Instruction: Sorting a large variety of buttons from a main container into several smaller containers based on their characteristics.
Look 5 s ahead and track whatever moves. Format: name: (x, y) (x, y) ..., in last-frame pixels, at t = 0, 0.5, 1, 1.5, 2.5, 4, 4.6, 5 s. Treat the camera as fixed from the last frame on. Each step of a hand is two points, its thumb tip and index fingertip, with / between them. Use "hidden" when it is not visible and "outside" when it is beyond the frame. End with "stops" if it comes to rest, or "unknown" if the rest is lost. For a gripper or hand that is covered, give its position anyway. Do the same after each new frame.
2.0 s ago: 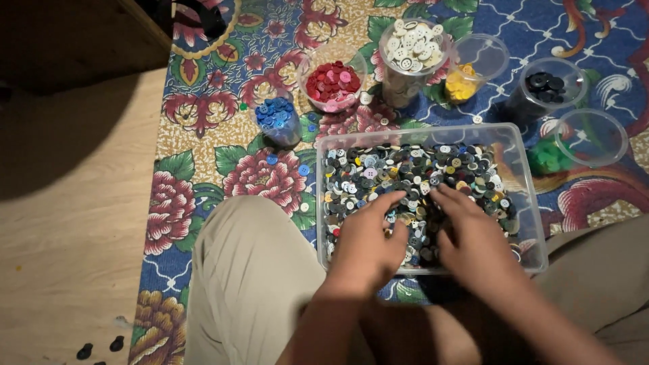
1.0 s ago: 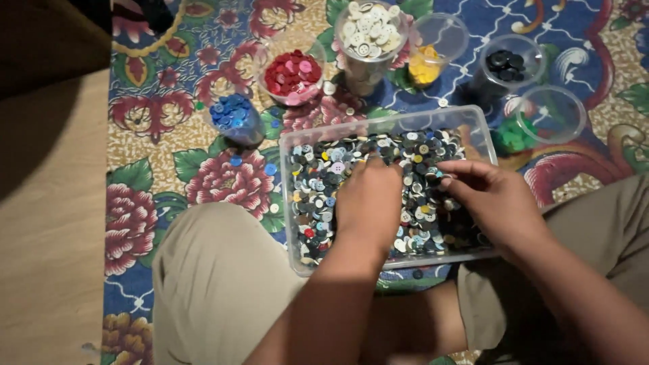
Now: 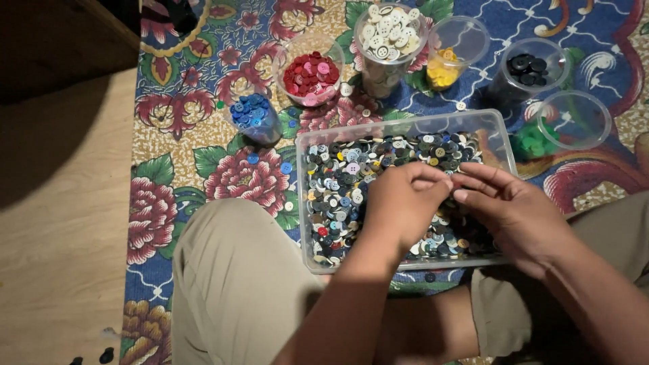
left hand: (443, 188)/(445, 187) (417, 204)/(418, 193) (401, 210)/(403, 204) (421, 206)/(423, 197) (358, 199)/(360, 193) (395, 223)/(378, 180) (328, 257)/(334, 245) (327, 259)/(334, 250)
right hand: (467, 198)/(460, 169) (466, 195)/(465, 185) (456, 183)/(461, 178) (447, 191)/(442, 193) (353, 52)/(337, 52) (486, 238)/(442, 222) (432, 270)/(396, 268) (407, 259)/(374, 260)

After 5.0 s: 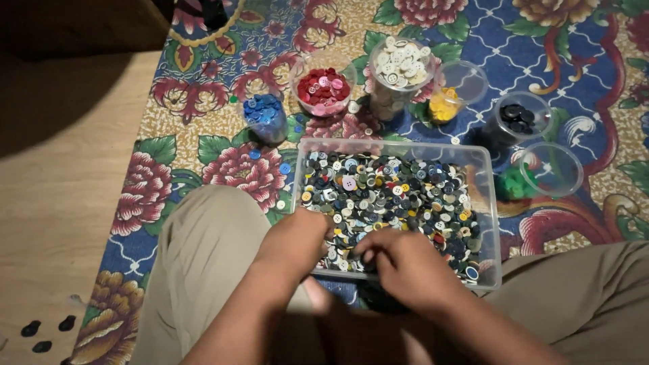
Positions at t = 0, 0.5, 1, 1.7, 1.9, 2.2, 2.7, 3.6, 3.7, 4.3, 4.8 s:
small red button: hidden hidden (325, 214) (326, 201) (329, 202) hidden hidden hidden hidden hidden hidden
small blue button: hidden hidden hidden hidden (339, 240) (368, 233) (370, 221) hidden hidden hidden hidden
left hand: (313, 251)/(321, 244) (322, 238)/(327, 229) (321, 219)/(323, 208) (319, 209)/(324, 200) (322, 205)/(324, 198) (325, 161)/(327, 156) (325, 174)/(327, 157) (337, 232)/(338, 212) (353, 244)/(350, 248) (311, 217)/(313, 223) (331, 265)/(338, 263)
right hand: (389, 260)/(359, 257) (379, 248)/(369, 239) (353, 247)/(350, 244) (339, 248)/(338, 242) (349, 244)/(343, 246) (379, 236)/(368, 236) (380, 221)/(372, 232) (372, 157)/(353, 147) (401, 202)/(382, 174) (407, 265)/(373, 258) (373, 268)/(362, 258)

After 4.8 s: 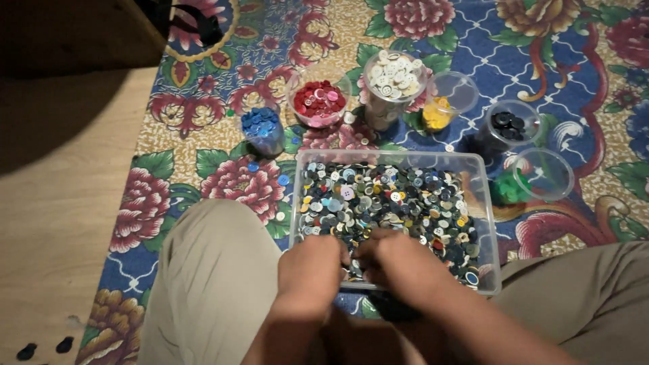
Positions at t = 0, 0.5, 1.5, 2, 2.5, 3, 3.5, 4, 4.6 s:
off-white button: hidden hidden hidden (351, 244) (390, 247) hidden hidden hidden hidden
left hand: (334, 274)/(341, 273) (334, 250)/(335, 251) (346, 263)/(345, 266) (340, 248)/(343, 248) (377, 253)/(383, 253) (379, 238)/(377, 220) (374, 245)/(370, 230) (362, 272)/(358, 241) (363, 275)/(375, 234)
right hand: (376, 276)/(365, 266) (390, 256)/(380, 248) (378, 267)/(372, 261) (380, 244)/(369, 232) (388, 230)/(370, 235) (419, 225)/(402, 216) (456, 81)/(427, 87) (409, 236)/(407, 207) (411, 280)/(398, 254)

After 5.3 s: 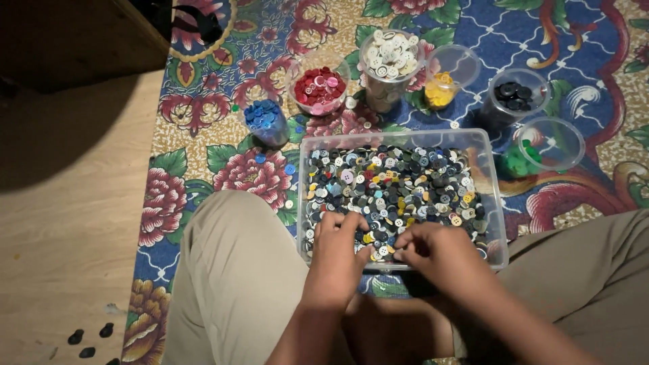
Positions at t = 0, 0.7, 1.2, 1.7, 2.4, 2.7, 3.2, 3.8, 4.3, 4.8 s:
pale yellow buttons: hidden hidden hidden hidden hidden (431, 191) (443, 197) (448, 199) (448, 203) (452, 225)
left hand: (365, 253)/(366, 230) (365, 252)/(367, 233) (365, 250)/(367, 236) (373, 251)/(367, 228) (379, 173)/(381, 151) (379, 173)/(380, 158) (400, 202)/(400, 196) (409, 210)/(418, 209) (406, 216)/(418, 210) (400, 233)/(410, 224)
right hand: (406, 257)/(401, 253) (438, 215)/(429, 195) (430, 221)/(425, 208) (395, 185)/(395, 174) (432, 180)/(430, 157) (435, 203)/(438, 184) (445, 201)/(437, 185) (462, 204)/(446, 188) (452, 206)/(443, 190) (440, 233)/(433, 227)

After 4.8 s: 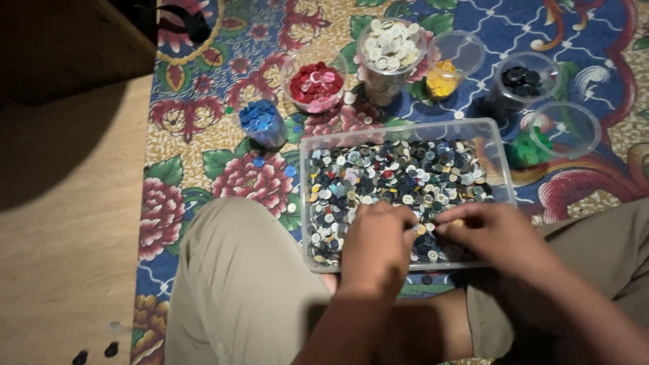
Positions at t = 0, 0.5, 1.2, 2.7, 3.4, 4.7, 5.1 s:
pale yellow buttons: (456, 223) hidden hidden (452, 165) hidden hidden hidden
left hand: (404, 236)/(413, 225) (412, 228)/(408, 227) (402, 238)/(403, 237) (412, 225)/(403, 203) (396, 236)/(361, 196) (358, 222)/(363, 233) (358, 234)/(357, 225)
right hand: (445, 232)/(437, 226) (483, 213)/(464, 205) (457, 235)/(453, 230) (484, 152)/(472, 150) (447, 221)/(439, 187) (434, 245)/(404, 253) (445, 218)/(414, 215)

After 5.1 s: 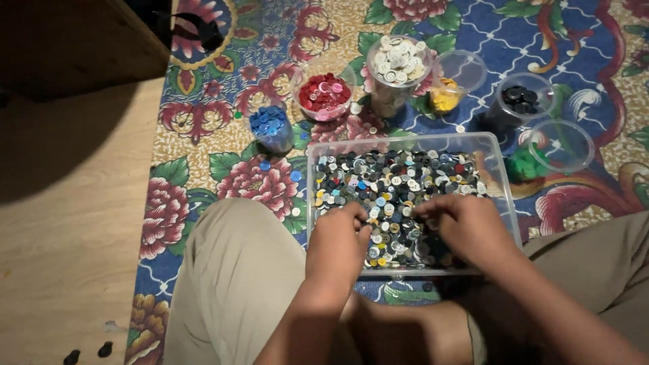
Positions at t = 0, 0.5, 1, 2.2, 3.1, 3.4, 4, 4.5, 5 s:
small yellow button: hidden hidden hidden (419, 239) hidden hidden (454, 188) hidden hidden
left hand: (365, 230)/(364, 223) (366, 227)/(365, 226) (350, 224)/(353, 221) (365, 261)/(365, 261) (392, 249)/(393, 247) (391, 242)/(399, 241) (403, 235)/(393, 210) (385, 227)/(369, 202) (357, 245)/(360, 195)
right hand: (449, 221)/(418, 217) (418, 234)/(394, 234) (390, 245)/(389, 238) (429, 239)/(416, 230) (436, 234)/(425, 241) (431, 238)/(416, 241) (469, 174)/(460, 167) (509, 127)/(484, 130) (407, 258)/(367, 239)

